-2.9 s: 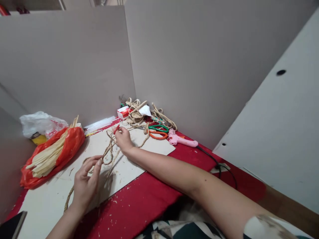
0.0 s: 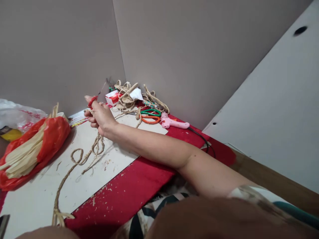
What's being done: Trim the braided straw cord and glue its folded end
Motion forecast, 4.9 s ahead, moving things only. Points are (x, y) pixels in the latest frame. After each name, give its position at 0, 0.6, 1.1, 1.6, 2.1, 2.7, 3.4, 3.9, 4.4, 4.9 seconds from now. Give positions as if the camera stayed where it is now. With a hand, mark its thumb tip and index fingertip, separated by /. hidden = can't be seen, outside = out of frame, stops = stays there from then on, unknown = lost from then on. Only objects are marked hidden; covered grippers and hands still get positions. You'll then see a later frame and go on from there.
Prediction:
small red-handled scissors: (95, 99) (108, 89) (103, 97) (109, 106) (110, 147) (112, 147) (112, 150) stops
long braided straw cord: (96, 146) (103, 132) (101, 131) (95, 137) (97, 140) (97, 140) (98, 143) (97, 143) stops
right hand: (86, 94)/(92, 107) (100, 83)/(100, 94) (96, 91)/(104, 103) (102, 115)/(109, 113) (114, 150)/(116, 142) (117, 149)/(122, 145) (118, 153)/(123, 148) stops

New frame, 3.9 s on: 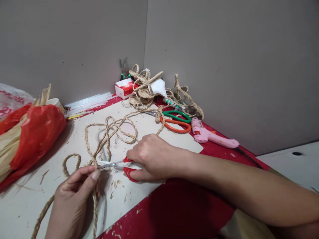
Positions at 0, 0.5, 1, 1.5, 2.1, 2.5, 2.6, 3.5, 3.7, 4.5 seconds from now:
small red-handled scissors: (120, 166) (119, 169) (120, 168) (120, 163) (121, 155) (120, 163) (121, 157) (121, 158) (121, 158) (107, 152)
left hand: (98, 173)/(94, 169) (101, 173)/(97, 174) (102, 175)/(99, 169) (101, 171)/(100, 168) (102, 172)/(100, 168) (103, 175)/(100, 169) (103, 174)/(100, 169) (102, 174)/(104, 163) (103, 176)/(106, 164) (110, 175)/(105, 160)
right hand: (131, 172)/(138, 164) (130, 171)/(138, 167) (130, 174)/(135, 163) (128, 166)/(136, 164) (126, 163)/(134, 161) (126, 167)/(133, 165) (126, 164)/(133, 163) (126, 167)/(134, 163) (127, 164)/(135, 161) (98, 169)/(113, 169)

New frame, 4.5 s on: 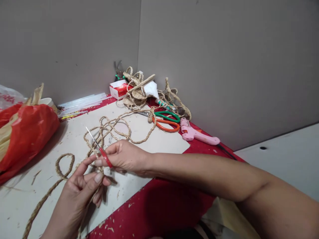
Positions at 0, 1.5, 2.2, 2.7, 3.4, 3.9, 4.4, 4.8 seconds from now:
small red-handled scissors: (100, 150) (118, 144) (115, 165) (117, 161) (116, 158) (114, 157) (114, 165) (117, 153)
long braided straw cord: (97, 154) (99, 147) (98, 146) (98, 147) (96, 147) (95, 145) (95, 147) (93, 150)
left hand: (104, 171)/(99, 159) (96, 170)/(98, 167) (96, 171)/(97, 165) (95, 170)/(97, 164) (97, 170)/(96, 162) (95, 169)/(94, 159) (101, 170)/(99, 166) (97, 172)/(92, 165)
right hand: (91, 165)/(107, 166) (116, 155)/(130, 150) (123, 172)/(130, 161) (124, 164)/(130, 161) (121, 166)/(130, 159) (120, 163)/(129, 158) (122, 171)/(129, 161) (123, 161)/(132, 160)

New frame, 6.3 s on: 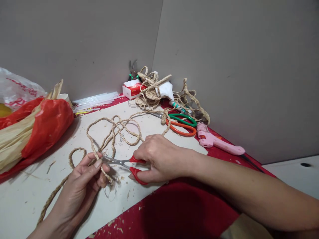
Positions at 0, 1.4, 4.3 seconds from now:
small red-handled scissors: (127, 165) (164, 75) (100, 167)
long braided straw cord: (100, 149) (113, 141) (105, 141)
left hand: (104, 163)/(101, 158) (112, 180)/(113, 185) (102, 168)/(102, 181)
right hand: (137, 173)/(147, 168) (162, 59)/(144, 90) (110, 186)/(113, 176)

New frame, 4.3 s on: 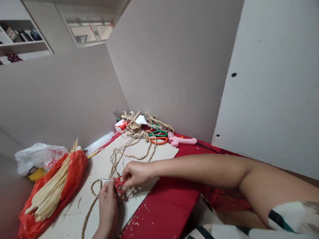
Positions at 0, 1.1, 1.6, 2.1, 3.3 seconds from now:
long braided straw cord: (114, 163) hidden hidden (115, 167) (109, 180)
right hand: (124, 190)/(125, 186) (100, 152)/(99, 149) (106, 143)/(106, 140) (103, 145)/(102, 142) (109, 172)/(113, 179)

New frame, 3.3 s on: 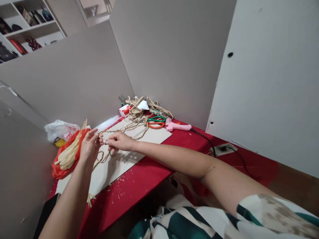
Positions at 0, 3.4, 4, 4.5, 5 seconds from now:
small red-handled scissors: hidden hidden hidden (122, 144) (124, 155)
long braided straw cord: (105, 149) (112, 141) (110, 142) (107, 145) (111, 144)
left hand: (98, 131)/(98, 128) (101, 151)/(101, 154) (99, 150)/(100, 154) (97, 151)/(98, 152) (109, 152)/(109, 154)
right hand: (104, 143)/(107, 149) (116, 122)/(116, 120) (119, 123)/(118, 123) (120, 150)/(128, 145) (125, 163)/(132, 154)

